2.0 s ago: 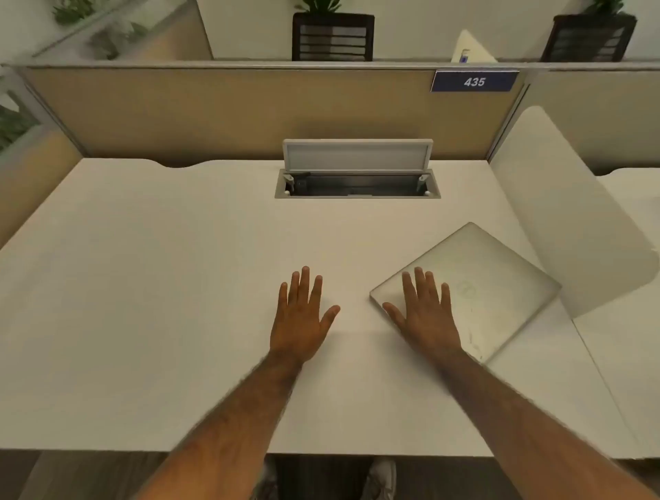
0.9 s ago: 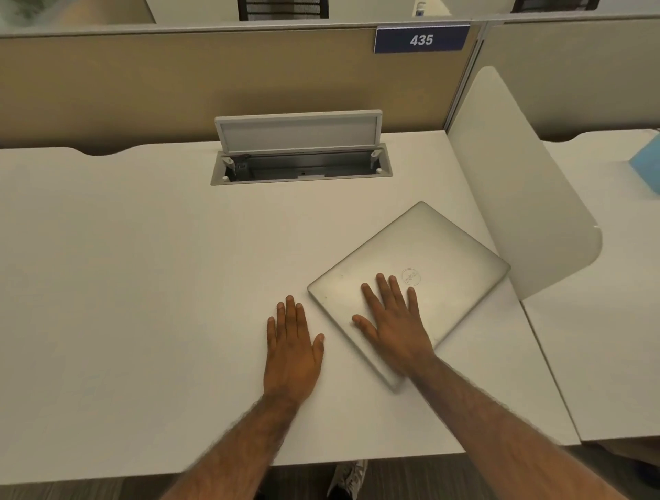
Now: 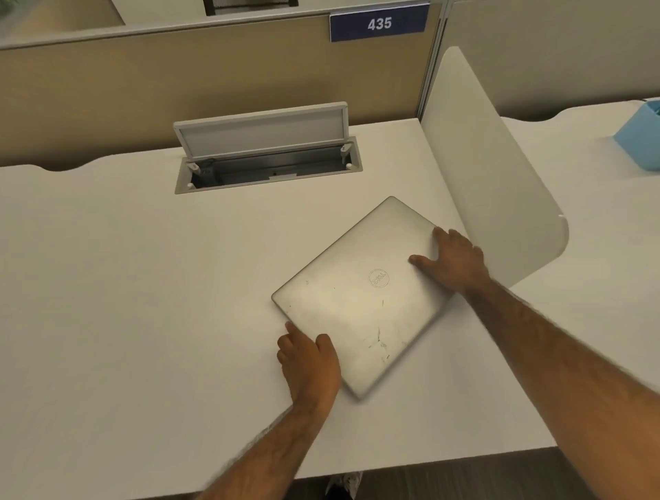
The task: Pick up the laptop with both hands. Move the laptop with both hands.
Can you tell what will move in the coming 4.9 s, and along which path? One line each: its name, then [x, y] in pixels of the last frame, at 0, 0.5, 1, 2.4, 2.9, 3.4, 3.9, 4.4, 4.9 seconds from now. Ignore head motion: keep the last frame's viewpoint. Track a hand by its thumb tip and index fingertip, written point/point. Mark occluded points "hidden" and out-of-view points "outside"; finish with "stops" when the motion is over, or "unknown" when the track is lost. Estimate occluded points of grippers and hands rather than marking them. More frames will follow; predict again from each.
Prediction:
silver Dell laptop: [378, 279] [380, 279] [378, 278] [212, 262] [174, 265] [171, 265] [172, 265] [172, 265] [162, 267]
left hand: [316, 340]/[289, 324] [316, 329]/[297, 329] [316, 318]/[296, 328] [143, 306]/[134, 314] [106, 309]/[103, 318] [95, 310]/[87, 315] [107, 306]/[77, 318] [113, 302]/[76, 319] [116, 307]/[77, 309]
right hand: [411, 257]/[438, 237] [407, 252]/[438, 235] [406, 247]/[439, 239] [242, 224]/[283, 210] [204, 231]/[246, 218] [206, 232]/[249, 221] [207, 231]/[250, 221] [208, 231]/[252, 221] [210, 246]/[242, 238]

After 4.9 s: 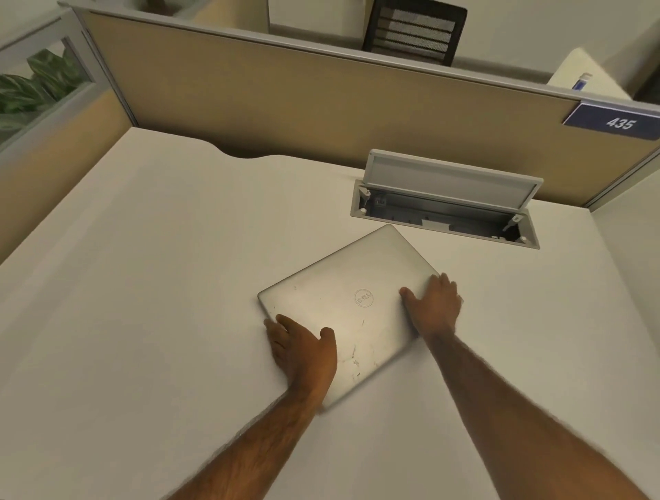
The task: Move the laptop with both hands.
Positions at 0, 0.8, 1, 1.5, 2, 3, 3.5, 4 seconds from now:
silver Dell laptop: [363, 299] [365, 300] [364, 298] [367, 299] [369, 290] [371, 299] [372, 304] [376, 304]
left hand: [321, 331]/[274, 318] [334, 260]/[327, 255] [340, 262]/[330, 257] [341, 262]/[331, 256] [330, 262]/[321, 255] [325, 319]/[307, 318] [338, 340]/[325, 344] [345, 356]/[333, 358]
right hand: [404, 289]/[430, 287] [400, 329]/[402, 338] [398, 331]/[397, 337] [396, 335]/[401, 341] [407, 321]/[419, 326] [399, 277]/[424, 291] [391, 272]/[410, 275] [390, 271]/[412, 272]

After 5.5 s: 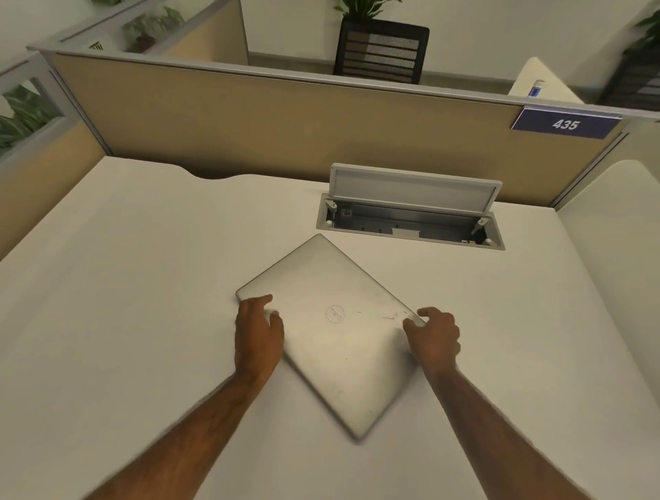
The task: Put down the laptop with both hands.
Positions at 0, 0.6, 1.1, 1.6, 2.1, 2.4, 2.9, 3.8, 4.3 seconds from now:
silver Dell laptop: [334, 314] [334, 315] [335, 315] [341, 309] [353, 289] [361, 291] [375, 300] [383, 300] [383, 301]
left hand: [273, 313]/[271, 299] [289, 276]/[274, 266] [296, 266]/[280, 262] [294, 267]/[279, 263] [293, 260]/[274, 259] [296, 274]/[276, 272] [308, 292]/[288, 289] [320, 293]/[299, 291] [319, 294]/[298, 292]
right hand: [409, 322]/[417, 315] [392, 359]/[407, 371] [389, 355]/[397, 370] [394, 357]/[412, 357] [404, 299]/[436, 308] [413, 289]/[445, 295] [424, 290]/[454, 296] [433, 292]/[463, 296] [432, 293]/[462, 298]

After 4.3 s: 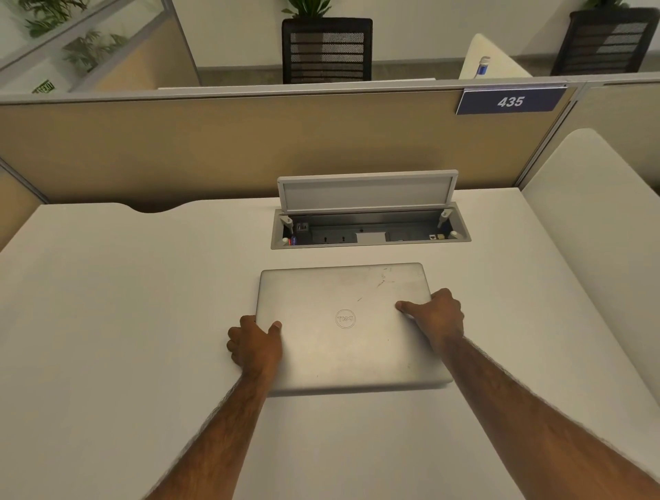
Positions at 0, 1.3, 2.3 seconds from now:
left hand: [275, 323]/[254, 323] [280, 330]/[252, 318] [337, 335]/[315, 300]
right hand: [396, 303]/[430, 302] [404, 310]/[432, 311] [345, 336]/[362, 301]

